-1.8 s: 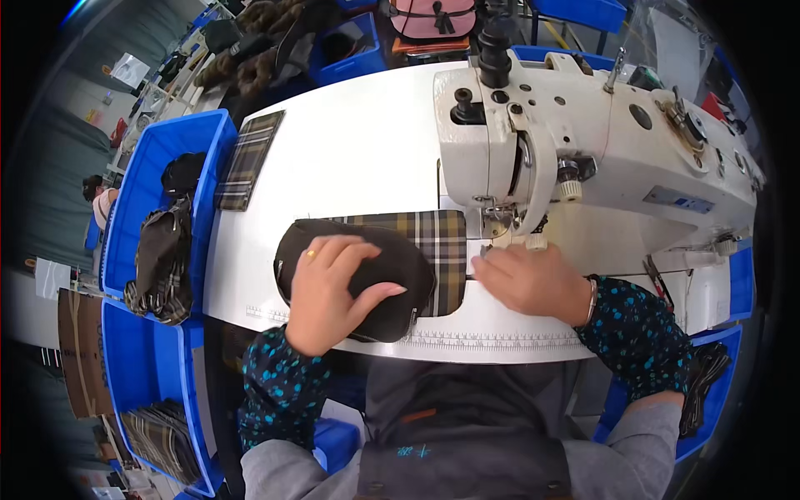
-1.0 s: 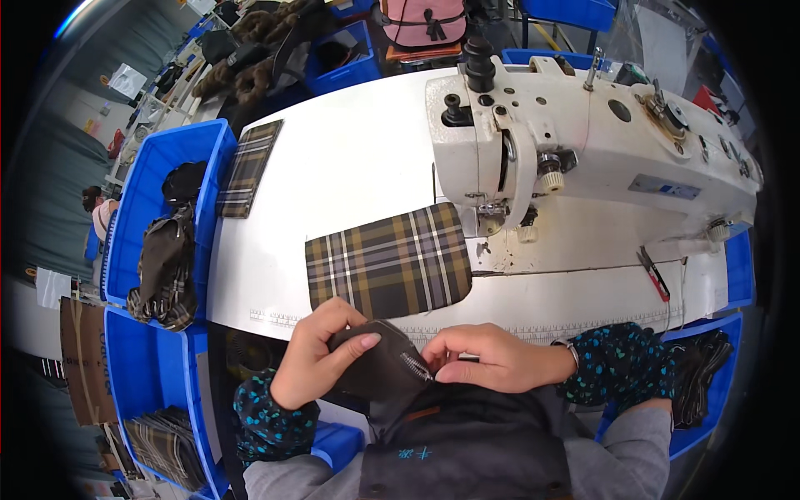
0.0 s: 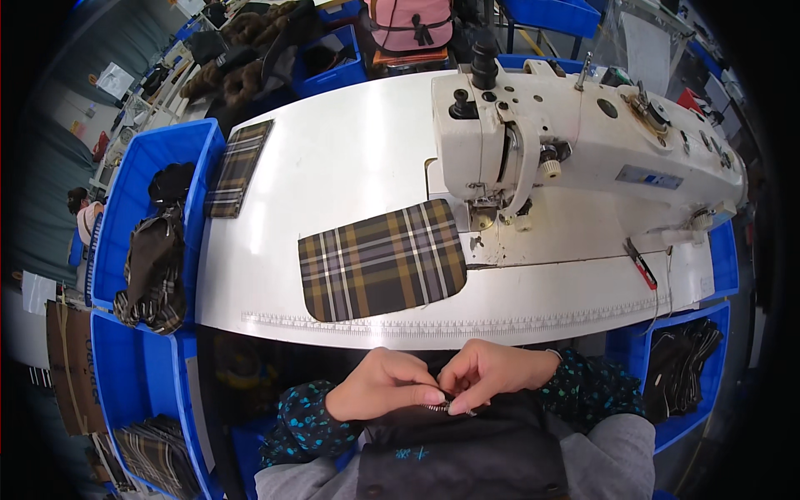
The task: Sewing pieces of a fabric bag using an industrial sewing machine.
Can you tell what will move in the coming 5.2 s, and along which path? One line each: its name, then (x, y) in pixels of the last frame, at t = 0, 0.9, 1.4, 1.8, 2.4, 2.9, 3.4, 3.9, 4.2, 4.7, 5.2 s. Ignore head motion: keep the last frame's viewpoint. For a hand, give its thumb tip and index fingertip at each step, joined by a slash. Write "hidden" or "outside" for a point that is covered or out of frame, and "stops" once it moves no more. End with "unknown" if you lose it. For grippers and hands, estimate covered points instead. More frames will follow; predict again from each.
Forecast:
dark brown zippered bag piece: (431, 412) (399, 379) (442, 394) (358, 270) (362, 256) (393, 263) (364, 245) (409, 273) (403, 277) (396, 274) (397, 270)
plaid fabric panel: (381, 261) (381, 261) (381, 261) (381, 261) (423, 228) (414, 313) (405, 277) (409, 320) (413, 319) (449, 312) (443, 313)
left hand: (437, 402)/(436, 397) (328, 370)/(373, 330) (428, 371)/(407, 373) (290, 290)/(299, 266) (441, 317)/(436, 265) (437, 247)/(434, 221) (377, 206)/(381, 212) (453, 246)/(434, 232) (449, 250)/(442, 234) (445, 240)/(442, 226) (446, 226)/(434, 220)
right hand: (450, 415)/(449, 412) (466, 398)/(467, 380) (471, 367)/(472, 348) (491, 312)/(488, 296) (461, 310)/(446, 277) (471, 339)/(464, 303) (471, 348)/(455, 316) (469, 344)/(459, 317) (480, 318)/(479, 308) (475, 290)/(467, 267) (477, 285)/(466, 263)

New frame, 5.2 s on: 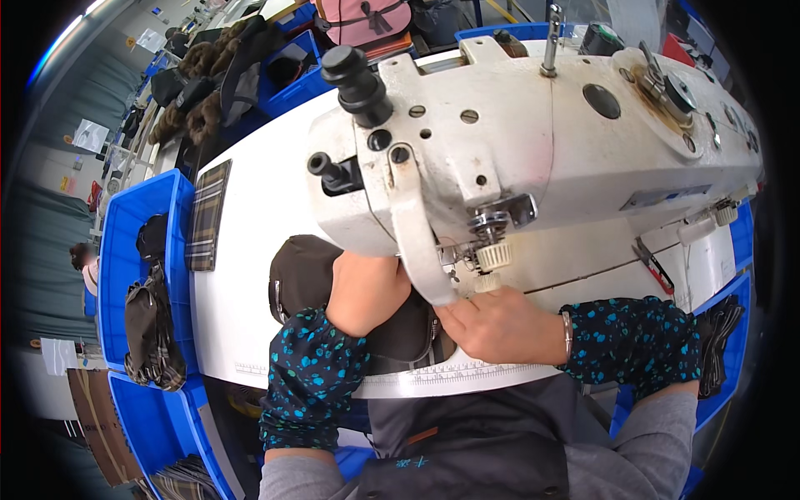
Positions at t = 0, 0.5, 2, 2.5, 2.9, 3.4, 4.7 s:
dark brown zippered bag piece: (369, 315) (366, 314) (355, 282) (350, 274) (355, 263) (334, 264) (344, 277)
plaid fabric panel: (425, 354) (409, 360) (405, 350) (406, 349) (401, 337) (312, 312) (321, 320)
left hand: (419, 256)/(406, 250) (411, 252)/(410, 234) (418, 245)/(426, 230) (420, 244)/(432, 228) (420, 234)/(431, 218) (422, 314)/(425, 282) (419, 318)/(439, 296)
right hand: (460, 320)/(444, 298) (468, 317)/(443, 290) (471, 312)/(446, 284) (474, 309)/(452, 282) (475, 305)/(451, 276) (452, 286)/(440, 277) (469, 334)/(467, 321)

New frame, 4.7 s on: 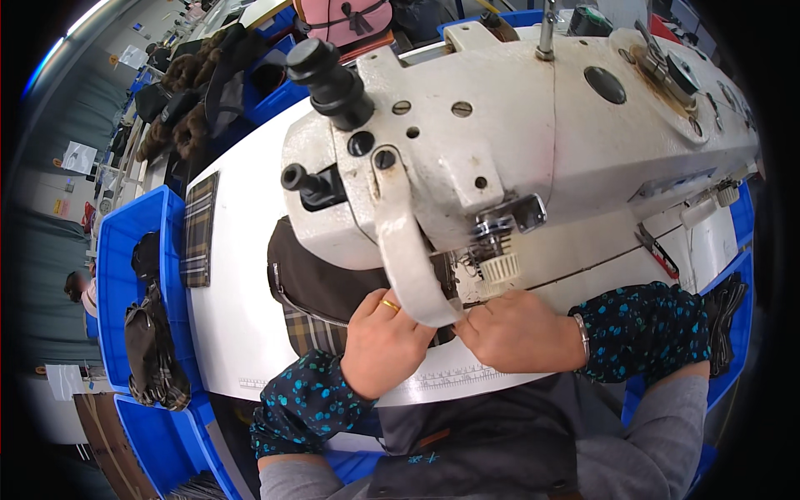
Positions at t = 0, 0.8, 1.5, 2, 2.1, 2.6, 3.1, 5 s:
dark brown zippered bag piece: (340, 285) (323, 267) (319, 264) (313, 260) (314, 256) (309, 253) (316, 266) (320, 286)
plaid fabric panel: (320, 332) (320, 317) (318, 312) (313, 310) (307, 306) (306, 298) (315, 313) hidden
left hand: (420, 322)/(440, 298) (429, 292)/(441, 269) (431, 287)/(434, 277) (415, 278)/(411, 281) (391, 275)/(400, 257) (402, 293)/(398, 284) (412, 292)/(427, 270) (422, 285)/(429, 267)
right hand: (473, 334)/(470, 321) (475, 313)/(475, 306) (472, 313)/(461, 295) (474, 304)/(445, 270) (476, 303)/(447, 270) (474, 304)/(446, 273) (467, 299)/(440, 274) (464, 290)/(475, 288)

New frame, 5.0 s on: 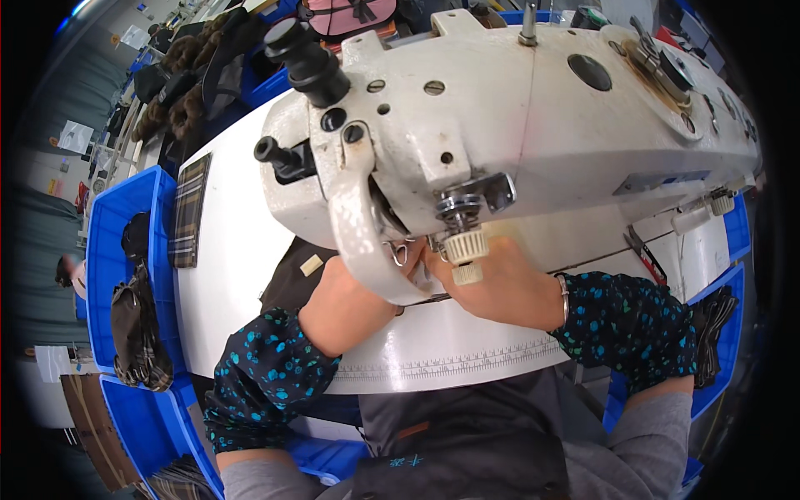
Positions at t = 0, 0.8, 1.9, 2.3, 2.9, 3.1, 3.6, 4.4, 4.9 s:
dark brown zippered bag piece: (304, 269) (343, 310) (373, 343) (371, 337) (366, 322) (360, 317) (371, 304) (364, 290) (360, 275)
plaid fabric panel: hidden hidden (425, 364) (429, 371) (408, 259) (418, 261) hidden hidden hidden
left hand: (405, 273)/(413, 255) (412, 281)/(418, 249) (390, 297)/(398, 278) (410, 317)/(429, 294) (419, 338)/(434, 317) (420, 323)/(438, 302) (411, 283)/(425, 262) (405, 301)/(427, 278) (402, 267)/(406, 251)
right hand: (447, 280)/(459, 279) (448, 285)/(450, 279) (450, 319)/(442, 306) (457, 357)/(463, 344) (456, 374)/(454, 352) (454, 365)/(452, 344) (447, 329)/(444, 309) (448, 335)/(447, 317) (447, 300)/(438, 287)

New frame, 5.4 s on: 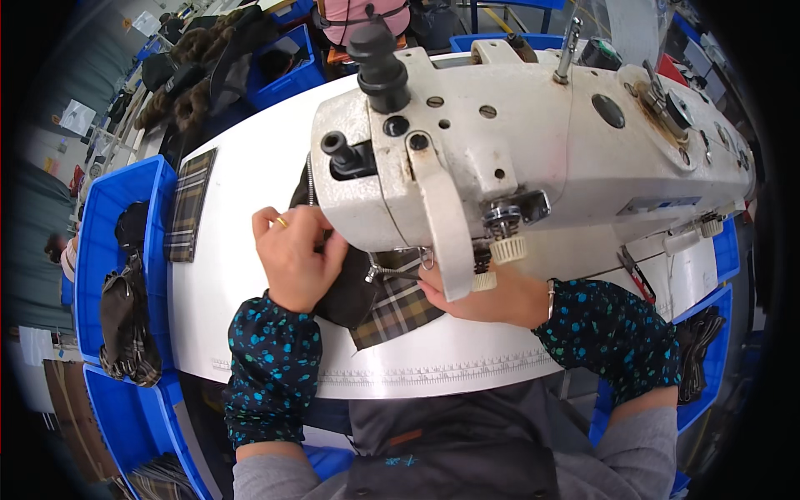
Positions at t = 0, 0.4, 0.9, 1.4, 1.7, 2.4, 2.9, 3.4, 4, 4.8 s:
dark brown zippered bag piece: (348, 269) (342, 252) (356, 244) (351, 253) (357, 262) (354, 258) (334, 249) (331, 250) (328, 248) (303, 251)
plaid fabric panel: (398, 306) (428, 302) (418, 287) (406, 280) (404, 276) (410, 276) hidden hidden hidden hidden
left hand: (339, 225)/(330, 224) (417, 296)/(431, 272) (403, 306)/(425, 279) (397, 314)/(405, 297) (405, 316)/(425, 299) (413, 314)/(435, 297) (404, 275)/(413, 265) (392, 279)/(407, 266) (396, 280)/(420, 265) (407, 287)/(410, 266)
right hand: (435, 281)/(435, 276) (441, 281)/(445, 282) (442, 280)/(446, 276) (460, 321)/(442, 295) (452, 328)/(449, 313) (453, 335)/(450, 320) (449, 293)/(429, 265) (452, 297)/(433, 268) (451, 290)/(433, 267) (449, 288)/(445, 276)

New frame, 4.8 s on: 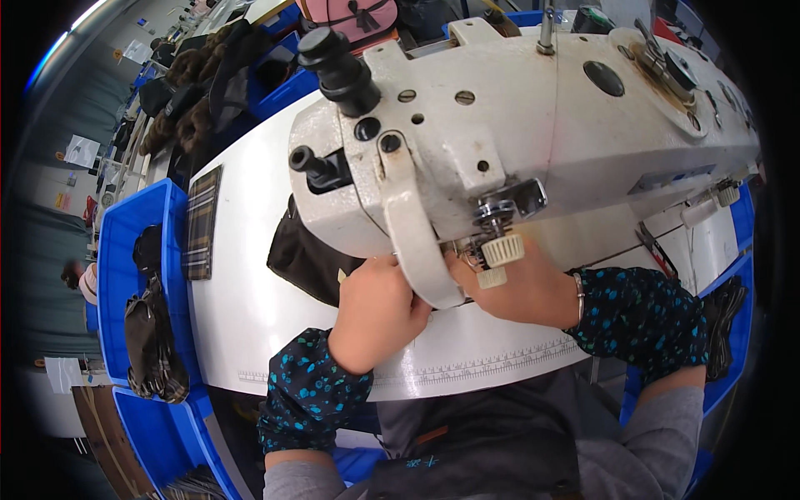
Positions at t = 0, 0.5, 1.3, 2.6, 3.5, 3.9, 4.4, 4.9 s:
dark brown zippered bag piece: (315, 259) (332, 270) (372, 300) (378, 309) (346, 285) (341, 283) (346, 292) (343, 276)
left hand: (423, 285)/(424, 263) (430, 293)/(443, 261) (377, 255)/(374, 242) (379, 271)/(365, 277) (432, 303)/(441, 276) (422, 287)/(430, 268) (424, 310)/(448, 272) (419, 299)/(447, 259)
right hand: (467, 282)/(462, 270) (464, 301)/(461, 292) (467, 299)/(471, 295) (457, 304)/(461, 294) (463, 328)/(475, 320) (463, 311)/(465, 303) (472, 325)/(475, 318) (469, 316)/(470, 305)

